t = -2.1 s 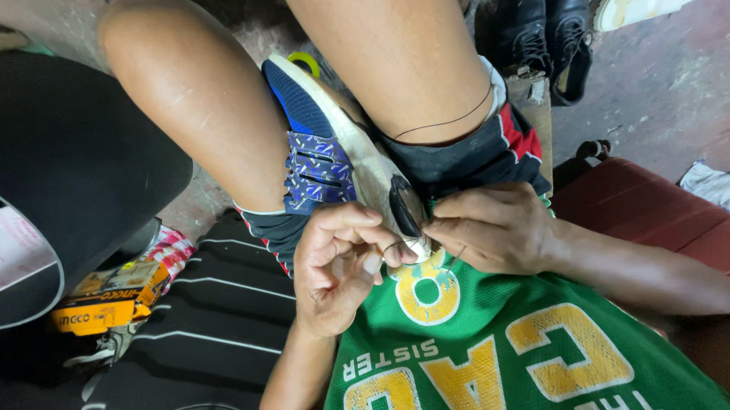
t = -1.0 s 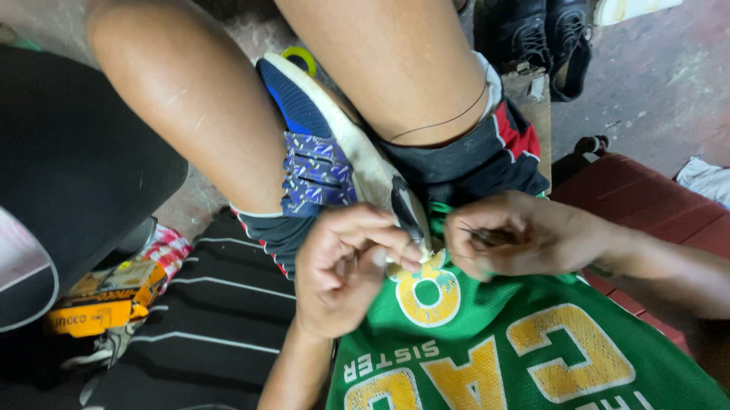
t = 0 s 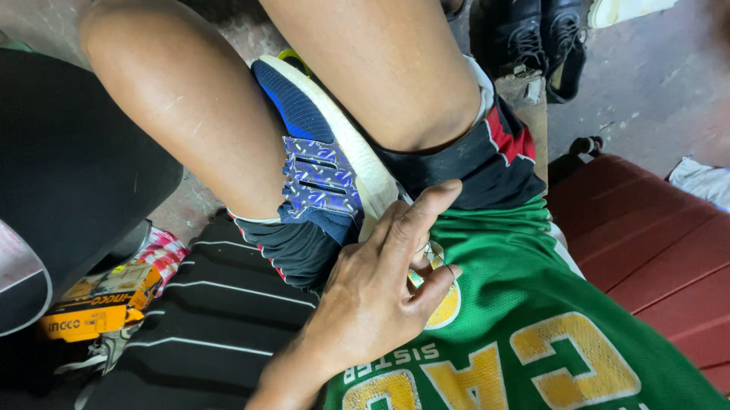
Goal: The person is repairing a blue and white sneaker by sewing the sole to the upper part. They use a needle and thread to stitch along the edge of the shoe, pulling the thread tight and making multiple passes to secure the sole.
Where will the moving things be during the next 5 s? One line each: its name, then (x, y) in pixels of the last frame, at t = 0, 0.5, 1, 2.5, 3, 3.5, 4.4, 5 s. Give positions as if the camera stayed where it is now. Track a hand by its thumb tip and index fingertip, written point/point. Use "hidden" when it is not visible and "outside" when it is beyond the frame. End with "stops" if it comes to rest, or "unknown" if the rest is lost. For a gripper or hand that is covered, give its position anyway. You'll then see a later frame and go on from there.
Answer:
blue and white sneaker: (333, 162) (333, 162) (333, 162) (391, 160) (437, 122) (442, 133) (420, 138) (344, 176)
left hand: (455, 274)/(449, 178) (462, 262)/(441, 154) (297, 252)/(301, 236) (286, 227)/(293, 235) (283, 183)/(285, 185) (179, 121)/(176, 106) (151, 64)/(176, 56) (383, 253)/(373, 232)
right hand: (536, 166)/(531, 143) (490, 231)/(464, 197) (464, 262)/(436, 189) (492, 219)/(490, 159) (543, 184)/(545, 126) (542, 194)/(542, 139) (527, 211)/(519, 152) (473, 247)/(463, 179)

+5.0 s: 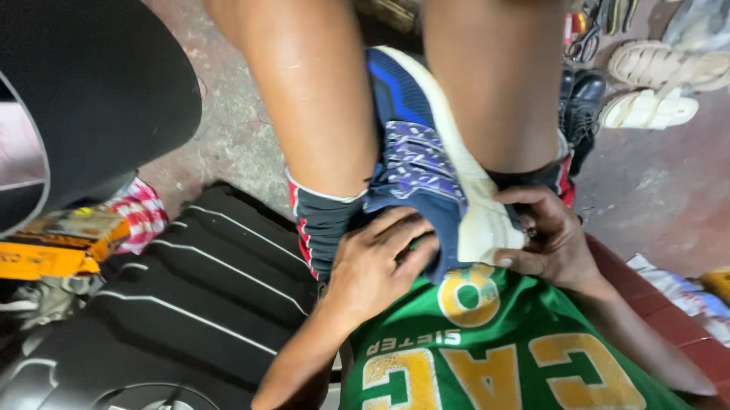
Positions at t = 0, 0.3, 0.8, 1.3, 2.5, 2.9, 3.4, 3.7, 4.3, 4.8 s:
blue and white sneaker: (433, 169) (426, 175) (410, 187) (404, 189) (407, 196) (404, 188) (390, 160) (388, 158) (380, 151) (395, 134)
wooden-handled stitching awl: hidden (530, 249) hidden hidden hidden hidden hidden hidden hidden (539, 217)
black sewing thread: hidden hidden hidden hidden hidden hidden (452, 256) (459, 253) (460, 232) hidden
left hand: (431, 247)/(428, 226) (429, 258)/(434, 246) (423, 255)/(435, 248) (420, 258)/(411, 268) (390, 285)/(385, 276) (419, 273)/(422, 250) (389, 266)/(397, 205) (394, 270)/(400, 216) (412, 253)/(413, 222) (455, 243)/(449, 228)
right hand: (496, 263)/(500, 204) (496, 279)/(494, 220) (534, 297)/(520, 194) (515, 277)/(511, 275) (546, 227)/(543, 251) (659, 249)/(548, 215) (535, 278)/(504, 252) (497, 291)/(459, 265) (519, 284)/(488, 241) (504, 239)/(517, 201)

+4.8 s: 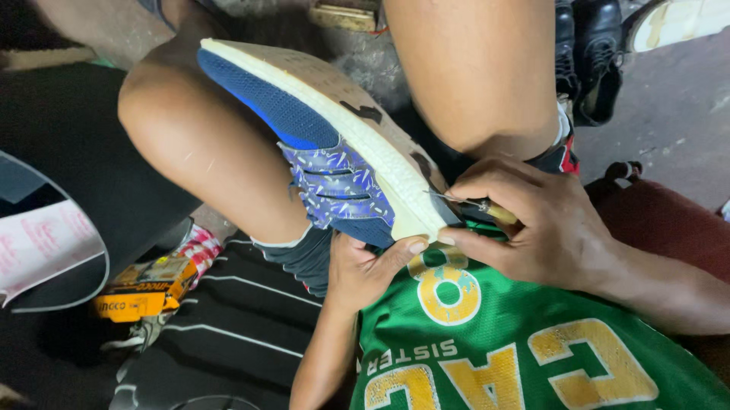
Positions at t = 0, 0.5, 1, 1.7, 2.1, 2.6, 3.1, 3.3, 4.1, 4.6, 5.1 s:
blue and white sneaker: (333, 148) (332, 130) (342, 121) (371, 133) (395, 139) (389, 123) (392, 134) (388, 135) (375, 134) (365, 128) (360, 130)
wooden-handled stitching awl: (485, 206) (479, 191) (449, 173) (475, 170) (458, 178) hidden hidden hidden hidden hidden hidden
black sewing thread: hidden hidden hidden hidden hidden (419, 222) (419, 243) (418, 243) hidden hidden hidden
left hand: (421, 243)/(413, 227) (424, 221)/(417, 200) (427, 209)/(420, 192) (406, 207)/(412, 184) (382, 202)/(399, 174) (362, 216)/(378, 168) (365, 230)/(379, 168) (366, 230)/(383, 173) (380, 240)/(381, 170) (380, 236)/(377, 165) (416, 234)/(412, 210)
right hand: (452, 236)/(457, 194) (458, 206)/(454, 171) (456, 189)/(441, 145) (458, 179)/(443, 143) (429, 202)/(414, 166) (454, 214)/(420, 194) (461, 246)/(421, 215) (457, 250)/(421, 222) (496, 280)/(417, 219) (468, 265)/(421, 218) (501, 250)/(461, 209)

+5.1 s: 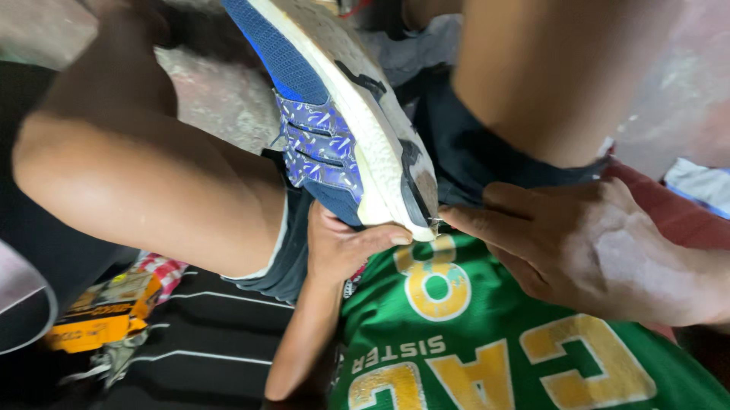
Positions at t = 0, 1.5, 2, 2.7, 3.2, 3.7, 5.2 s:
blue and white sneaker: (340, 123) (344, 159) (358, 158) (363, 166) (356, 174) (454, 62) (240, 45)
left hand: (406, 236)/(400, 210) (429, 268)/(412, 237) (430, 264)/(396, 237) (432, 259)/(398, 229) (447, 291)/(414, 255) (324, 308)/(317, 287) (452, 308)/(454, 268)
right hand: (499, 250)/(455, 208) (496, 239)/(471, 222) (482, 250)/(466, 230) (457, 251)/(463, 239) (492, 245)/(495, 232) (575, 158)/(557, 158) (499, 116)/(484, 124)

